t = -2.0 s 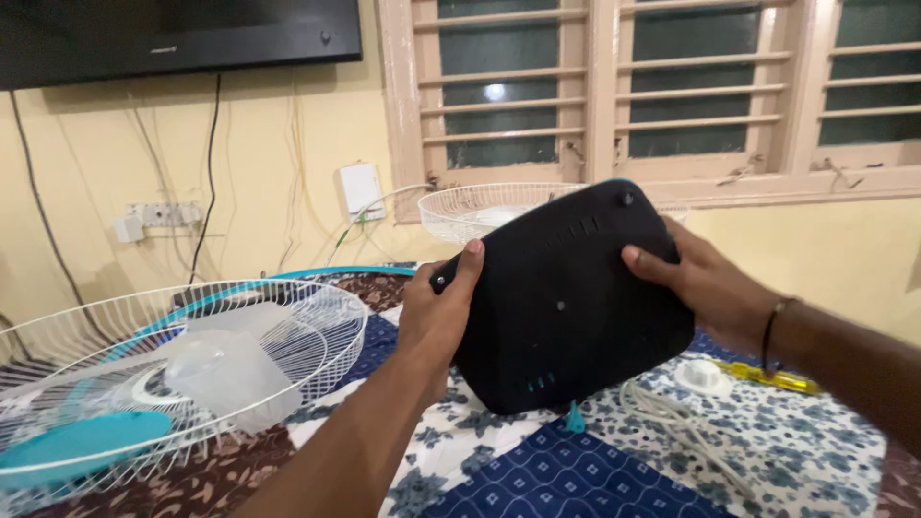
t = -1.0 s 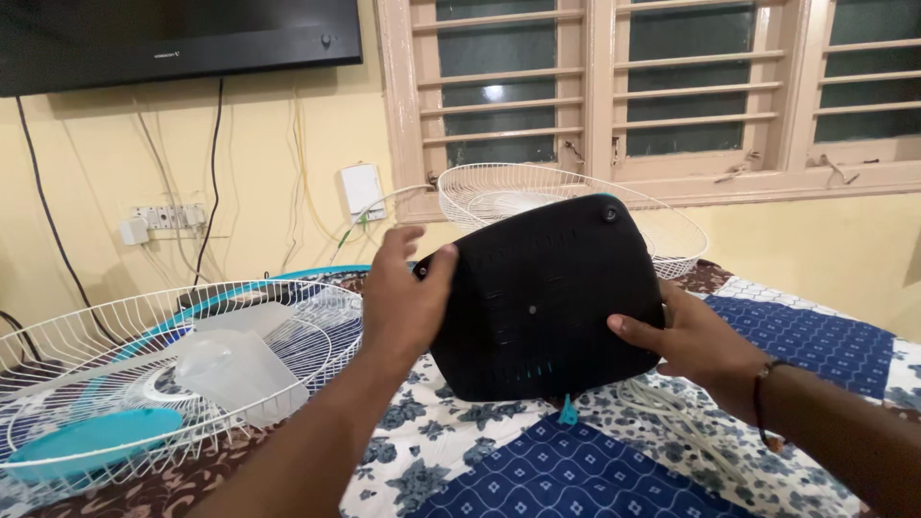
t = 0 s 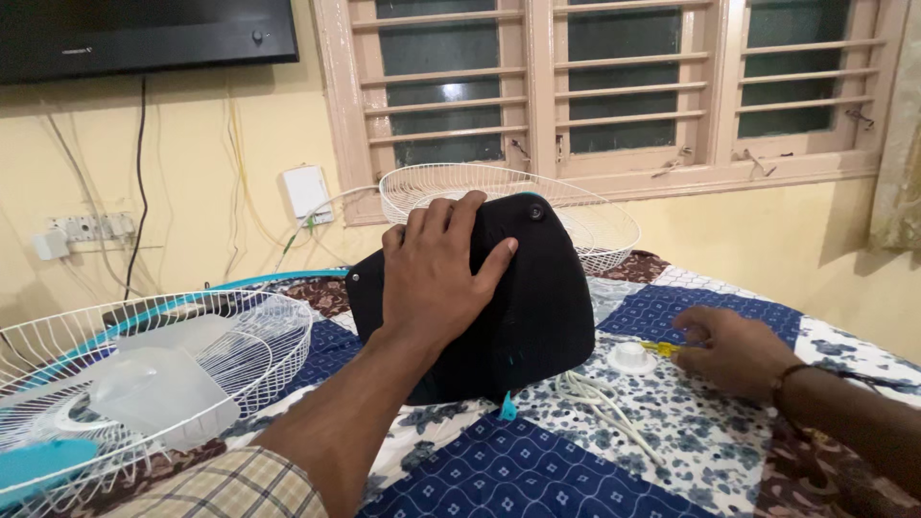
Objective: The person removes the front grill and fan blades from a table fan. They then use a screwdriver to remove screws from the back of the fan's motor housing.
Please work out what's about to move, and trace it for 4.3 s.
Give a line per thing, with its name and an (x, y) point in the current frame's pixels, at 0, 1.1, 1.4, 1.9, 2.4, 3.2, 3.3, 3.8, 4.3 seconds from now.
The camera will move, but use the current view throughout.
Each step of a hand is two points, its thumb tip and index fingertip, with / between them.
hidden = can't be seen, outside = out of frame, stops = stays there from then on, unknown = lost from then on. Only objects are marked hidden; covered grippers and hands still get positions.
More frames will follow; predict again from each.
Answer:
table fan with black base and white rear grill: (478, 288) (488, 295) (488, 295) (488, 295) (483, 296) (459, 305) (456, 301) (470, 311) (471, 297)
yellow-handled screwdriver: (673, 351) (650, 326) (645, 333) (688, 251) (618, 288) (599, 278) (601, 284) (610, 302) (629, 280)
left hand: (508, 249)/(474, 200) (618, 397)/(579, 397) (625, 393)/(594, 402) (463, 178)/(446, 216) (473, 279)/(451, 255) (440, 273)/(409, 265) (436, 268)/(412, 267) (521, 245)/(481, 219) (544, 209)/(532, 217)
right hand: (672, 359)/(676, 329) (638, 360)/(636, 348) (631, 358)/(626, 348) (653, 255)/(644, 241) (573, 292)/(585, 294) (558, 290)/(569, 296) (559, 296)/(571, 301) (573, 305)/(581, 309) (598, 306)/(611, 298)

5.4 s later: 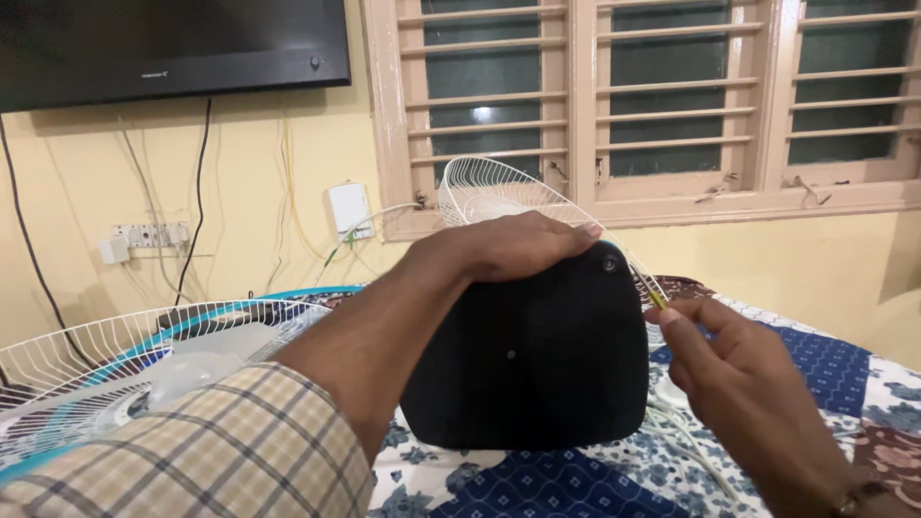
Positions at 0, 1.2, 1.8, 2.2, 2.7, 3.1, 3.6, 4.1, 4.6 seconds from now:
yellow-handled screwdriver: (656, 298) (651, 321) (652, 321) (654, 319) (647, 305) (648, 275) (658, 288) (702, 322) (659, 297)
left hand: (603, 234)/(589, 248) (614, 237)/(576, 255) (618, 242)/(572, 260) (619, 240)/(576, 258) (618, 242)/(573, 258) (621, 240)/(569, 254) (616, 236)/(565, 245) (606, 248)/(613, 195) (535, 235)/(547, 185)
right hand: (670, 317)/(657, 334) (665, 303)/(624, 317) (675, 307)/(633, 321) (669, 303)/(634, 315) (661, 299)/(629, 311) (663, 276)/(651, 308) (657, 301)/(654, 291) (729, 312)/(676, 315) (699, 310)/(653, 303)

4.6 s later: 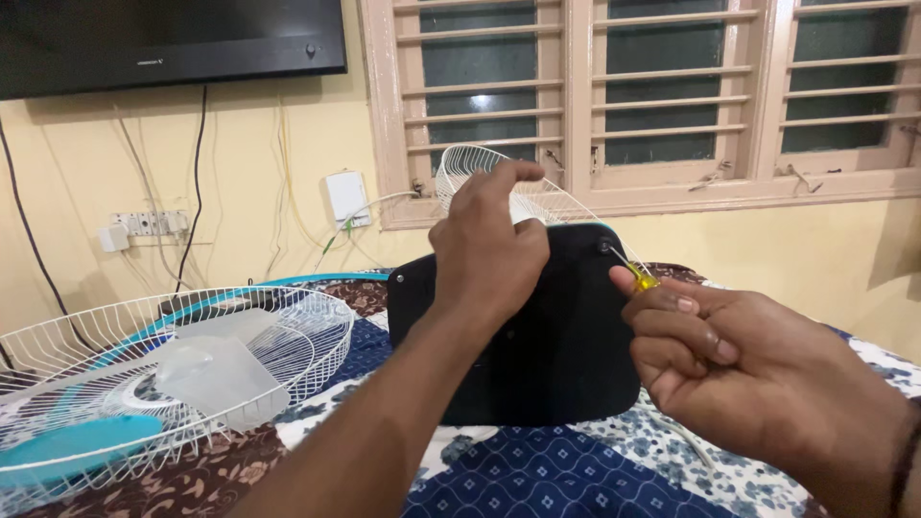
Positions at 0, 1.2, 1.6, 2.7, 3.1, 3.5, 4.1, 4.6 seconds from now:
yellow-handled screwdriver: (645, 283) (638, 275) (625, 267) (642, 321) (637, 311) (626, 295) (641, 303) (639, 299)
left hand: (524, 222)/(536, 173) (540, 251)/(539, 200) (540, 257)/(543, 202) (581, 261)/(576, 203) (539, 268)/(525, 216) (601, 285)/(615, 315) (630, 264)/(633, 286) (612, 270)/(627, 284)
right hand: (683, 296)/(639, 289) (657, 265)/(617, 282) (633, 282)/(652, 307) (664, 319)/(638, 352) (663, 308)/(639, 330) (648, 281)/(612, 301) (676, 246)/(738, 203) (651, 217)/(663, 239)

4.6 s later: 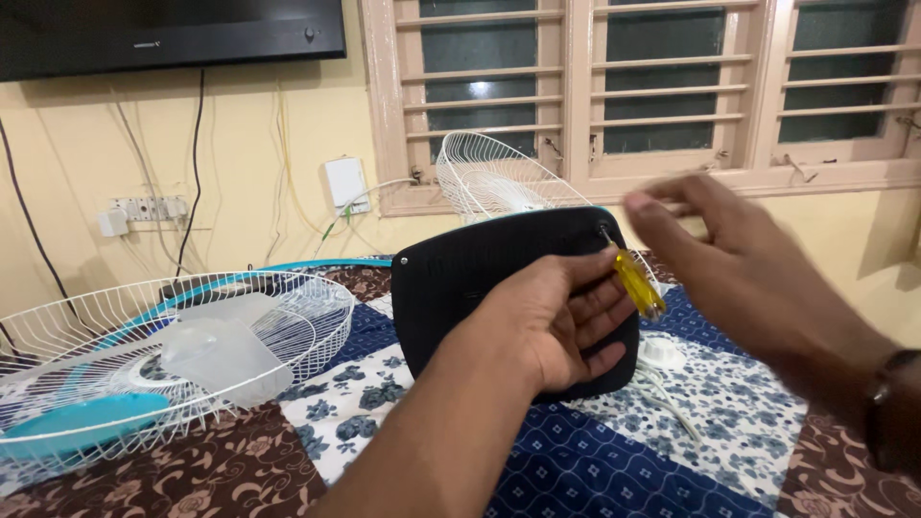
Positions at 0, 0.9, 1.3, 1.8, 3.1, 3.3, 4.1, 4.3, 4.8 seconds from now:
yellow-handled screwdriver: (633, 278) (627, 258) (638, 264) (636, 260) (636, 278) (642, 269) (635, 263) (643, 263) (640, 279)
left hand: (607, 249)/(621, 263) (526, 221)/(522, 191) (607, 239)/(611, 264) (596, 260)/(594, 229) (613, 245)/(628, 264) (613, 247)/(623, 264) (592, 248)/(597, 265) (592, 239)/(591, 253) (614, 250)/(624, 272)
right hand: (646, 196)/(657, 219) (638, 268)/(632, 310) (646, 283)/(654, 324) (649, 275)/(637, 312) (687, 238)/(649, 288) (671, 257)/(621, 261) (639, 293)/(643, 266) (646, 291)/(645, 262) (639, 313)/(657, 274)

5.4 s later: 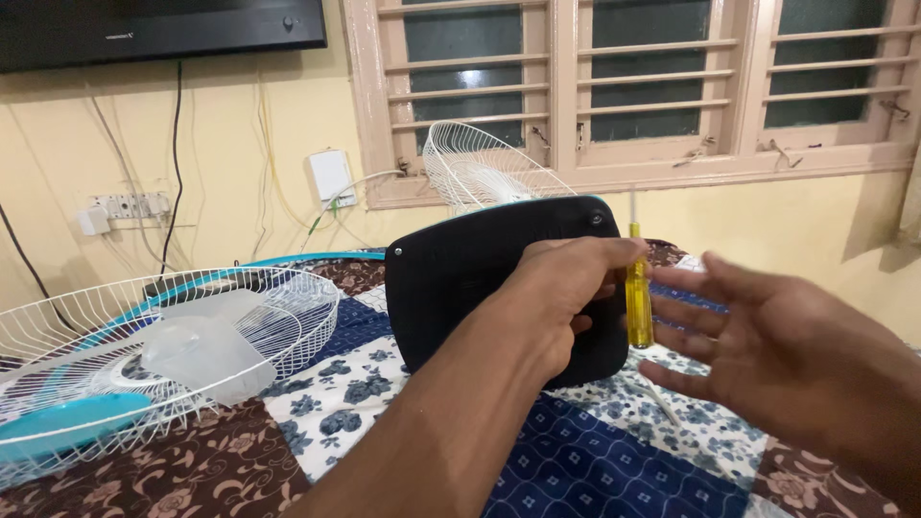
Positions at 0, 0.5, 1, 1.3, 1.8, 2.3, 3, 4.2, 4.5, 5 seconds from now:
yellow-handled screwdriver: (638, 281) (637, 285) (638, 279) (635, 276) (639, 283) (640, 277) (633, 277) (641, 261) stops
left hand: (637, 243)/(639, 266) (586, 264)/(592, 276) (568, 214)/(570, 213) (593, 241)/(587, 234) (559, 242)/(553, 229) (595, 209)/(574, 194) (590, 216)/(563, 205) (588, 241)/(584, 230) (629, 249)/(627, 282) (627, 234)/(629, 254)
right hand: (708, 261)/(651, 293) (658, 291)/(638, 311) (635, 278)/(634, 303) (647, 280)/(637, 312) (659, 275)/(635, 307) (660, 265)/(635, 299) (654, 264)/(630, 291) (657, 243)/(640, 282) (632, 276)/(666, 285) (746, 157)/(794, 144)

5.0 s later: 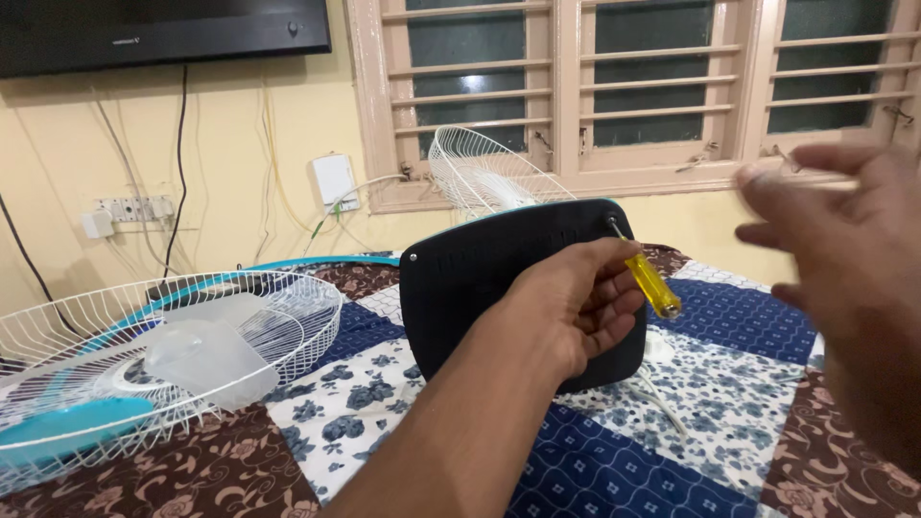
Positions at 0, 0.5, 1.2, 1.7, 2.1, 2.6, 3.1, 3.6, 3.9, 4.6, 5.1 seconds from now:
yellow-handled screwdriver: (646, 275) (642, 260) (653, 266) (663, 285) (694, 273) (689, 268) (672, 269) (663, 268) (667, 270) (648, 250) (639, 259)
left hand: (633, 243)/(635, 263) (631, 254)/(632, 273) (613, 238)/(611, 255) (644, 250)/(639, 271) (606, 215)/(591, 203) (607, 237)/(626, 210) (608, 240)/(624, 212) (606, 241)/(625, 213) (608, 240)/(623, 214) (602, 244)/(606, 191) (590, 238)/(579, 241)
right hand: (753, 168)/(801, 155) (688, 261)/(642, 262) (648, 284)/(677, 294) (693, 238)/(666, 280) (722, 259)/(682, 298) (712, 260)/(658, 265) (691, 263)/(645, 271) (680, 265)/(639, 271) (686, 267)/(642, 273) (666, 250)/(669, 272) (634, 260)/(646, 245)

